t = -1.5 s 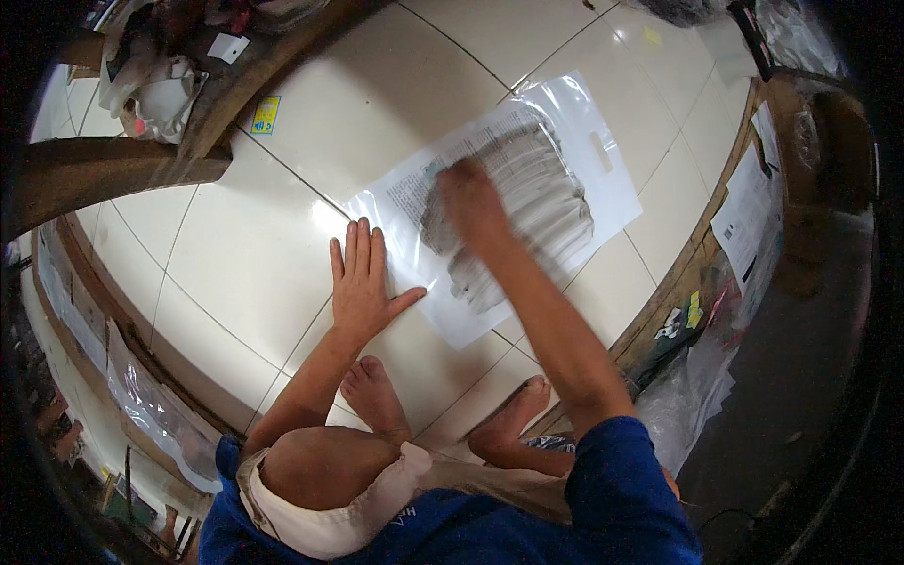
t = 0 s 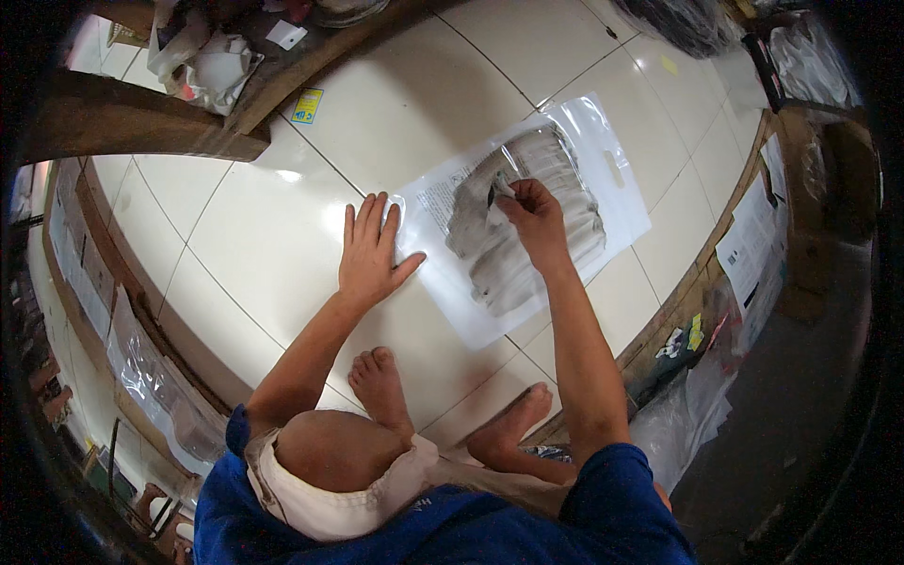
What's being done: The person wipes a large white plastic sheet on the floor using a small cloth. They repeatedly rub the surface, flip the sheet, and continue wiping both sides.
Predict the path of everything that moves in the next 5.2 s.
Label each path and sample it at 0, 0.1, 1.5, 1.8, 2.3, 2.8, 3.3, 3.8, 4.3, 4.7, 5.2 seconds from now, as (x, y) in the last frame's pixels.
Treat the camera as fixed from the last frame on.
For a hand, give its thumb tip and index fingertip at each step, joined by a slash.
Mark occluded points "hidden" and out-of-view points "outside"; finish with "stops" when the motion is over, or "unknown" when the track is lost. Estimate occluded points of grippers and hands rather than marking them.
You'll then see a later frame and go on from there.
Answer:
small ink-stained white cloth: (500, 194) (496, 194) (420, 198) (497, 147) (493, 147) (517, 136) (551, 123) (513, 172) (493, 170) (497, 174) (472, 215)
right hand: (504, 199)/(506, 188) (498, 200)/(502, 191) (434, 223)/(428, 211) (501, 162)/(495, 150) (485, 166)/(490, 153) (512, 148)/(513, 142) (554, 136)/(552, 130) (519, 184)/(512, 179) (483, 187)/(480, 180) (493, 191)/(487, 186) (476, 223)/(474, 216)

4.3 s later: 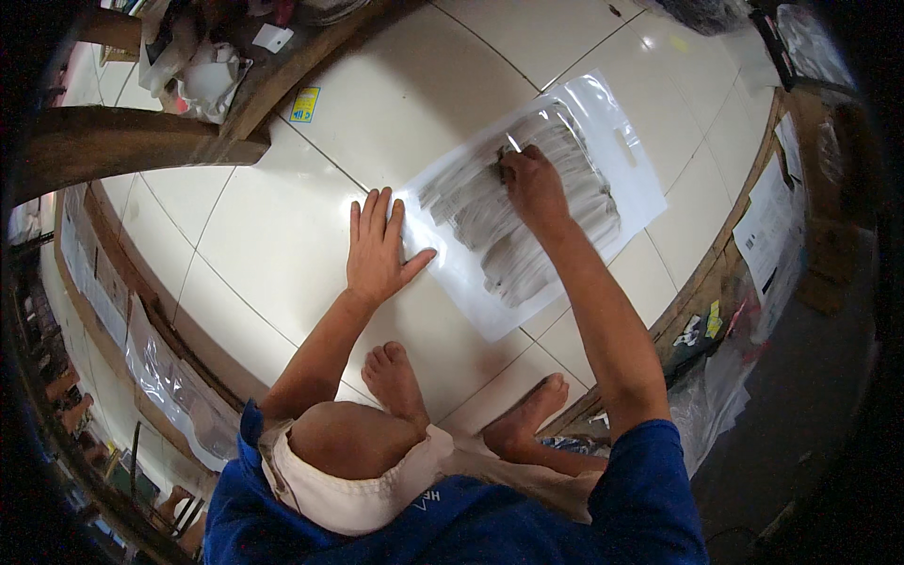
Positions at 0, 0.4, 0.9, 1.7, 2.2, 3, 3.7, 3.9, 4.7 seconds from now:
small ink-stained white cloth: (504, 158) (509, 162) (485, 204) (563, 176) (481, 199) (481, 232) (518, 270) (533, 266) (535, 274)
left hand: (431, 250)/(397, 201) (434, 249)/(400, 200) (432, 249)/(400, 200) (433, 250)/(400, 201) (434, 249)/(401, 200) (434, 252)/(402, 203) (429, 245)/(408, 210) (496, 293)/(484, 260) (528, 287)/(529, 270)
right hand: (495, 176)/(492, 168) (506, 179)/(499, 174) (489, 213)/(487, 205) (556, 190)/(552, 186) (489, 209)/(485, 201) (483, 239)/(483, 234) (540, 266)/(538, 268) (550, 258)/(548, 261) (556, 266)/(555, 265)

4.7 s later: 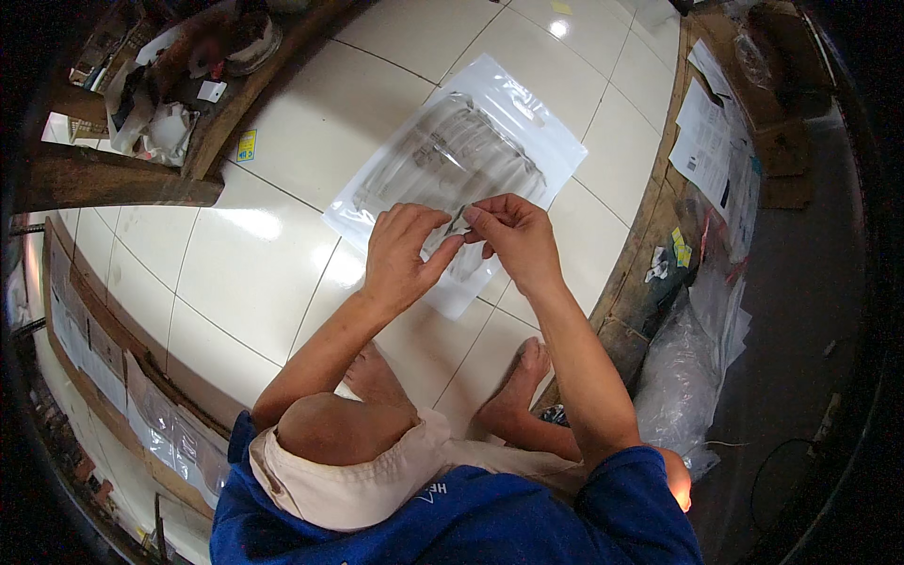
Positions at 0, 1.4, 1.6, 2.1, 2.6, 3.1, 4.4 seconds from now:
small ink-stained white cloth: (455, 226) (436, 241) (434, 233) (398, 247) (411, 214) (377, 256) (448, 227)
left hand: (451, 238)/(446, 222) (429, 231)/(426, 226) (431, 230)/(422, 223) (403, 232)/(400, 228) (386, 265)/(386, 247) (362, 250)/(357, 231) (376, 222)/(377, 186)
right hand: (470, 212)/(472, 214) (445, 238)/(444, 231) (435, 247)/(435, 230) (417, 252)/(436, 215) (400, 262)/(407, 192) (378, 271)/(368, 249) (472, 200)/(482, 211)

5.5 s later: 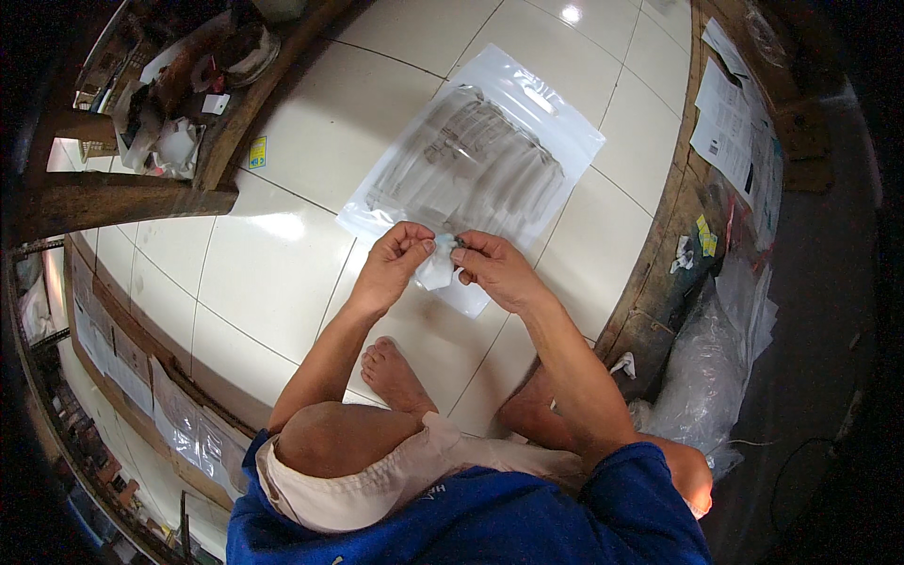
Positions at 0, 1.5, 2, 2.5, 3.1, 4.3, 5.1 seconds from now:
small ink-stained white cloth: (439, 260) (472, 120) (485, 110) (464, 94) (466, 87) (523, 131) (516, 118)
left hand: (431, 241)/(434, 244) (406, 254)/(354, 210) stops
right hand: (453, 252)/(445, 251) (471, 126)/(469, 122) (488, 116)/(483, 111) (464, 100)/(464, 94) (467, 97)/(465, 89) (521, 137)/(524, 134) (514, 126)/(515, 124)

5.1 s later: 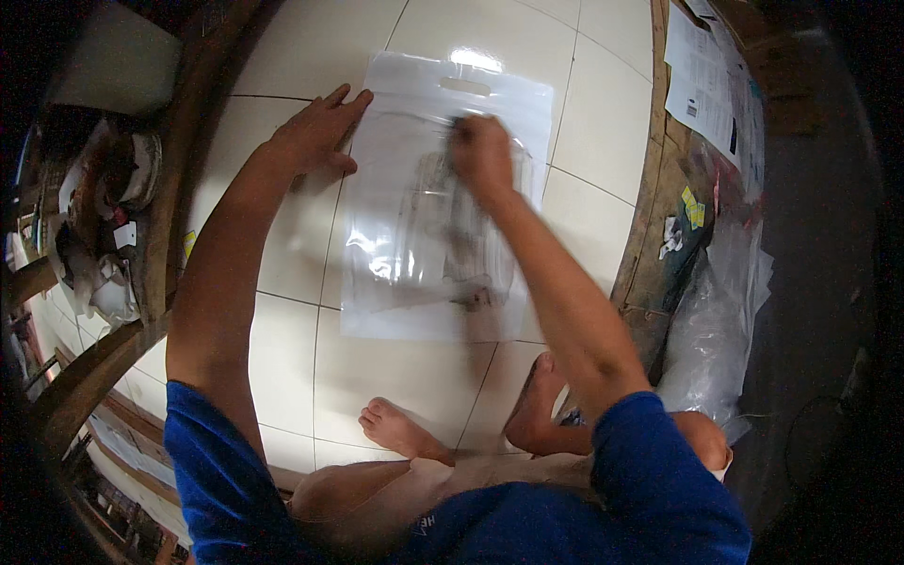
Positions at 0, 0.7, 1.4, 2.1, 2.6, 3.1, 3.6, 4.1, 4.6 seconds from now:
small ink-stained white cloth: (458, 127) (397, 168) (492, 160) (461, 187) (475, 173) (502, 185) (382, 204) (402, 204) (395, 220)
left hand: (342, 165)/(359, 93) (327, 207)/(350, 127) (326, 206)/(348, 121) (330, 198)/(356, 120) (327, 200)/(356, 118) (329, 195)/(355, 117) (348, 296)/(353, 244) stops
right hand: (458, 139)/(458, 134) (404, 174)/(407, 170) (485, 169)/(488, 165) (460, 197)/(460, 188) (468, 185)/(468, 178) (504, 192)/(505, 182) (395, 215)/(389, 209) (423, 211)/(418, 202) (418, 228)/(412, 219)

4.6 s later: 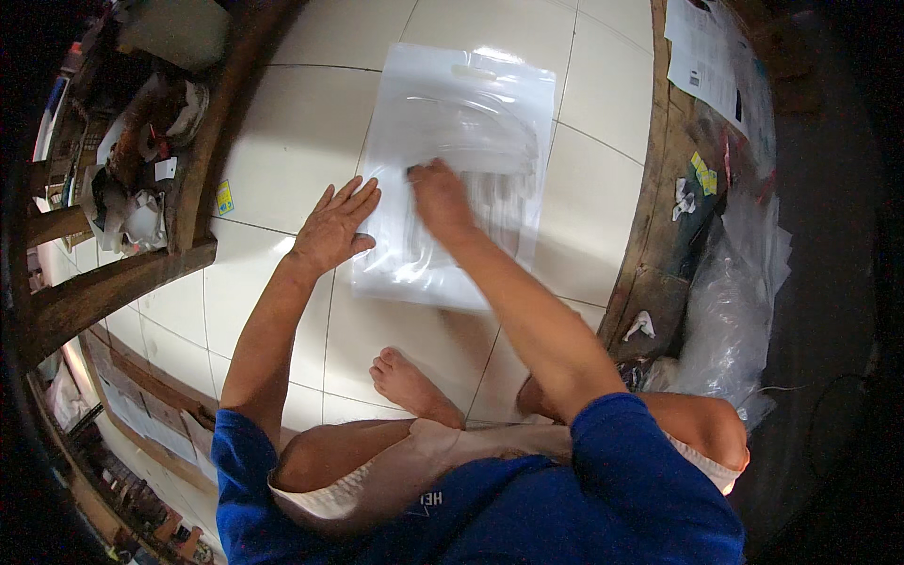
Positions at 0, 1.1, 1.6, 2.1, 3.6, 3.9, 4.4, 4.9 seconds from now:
small ink-stained white cloth: (414, 174) (398, 201) (401, 203) (405, 219) (434, 227) (435, 231) (429, 249) (432, 258)
right hand: (435, 182)/(429, 173) (407, 212)/(404, 210) (424, 204)/(419, 193) (410, 228)/(411, 221) (440, 243)/(435, 231) (458, 237)/(454, 232) (445, 252)/(446, 249) (445, 268)/(442, 263)

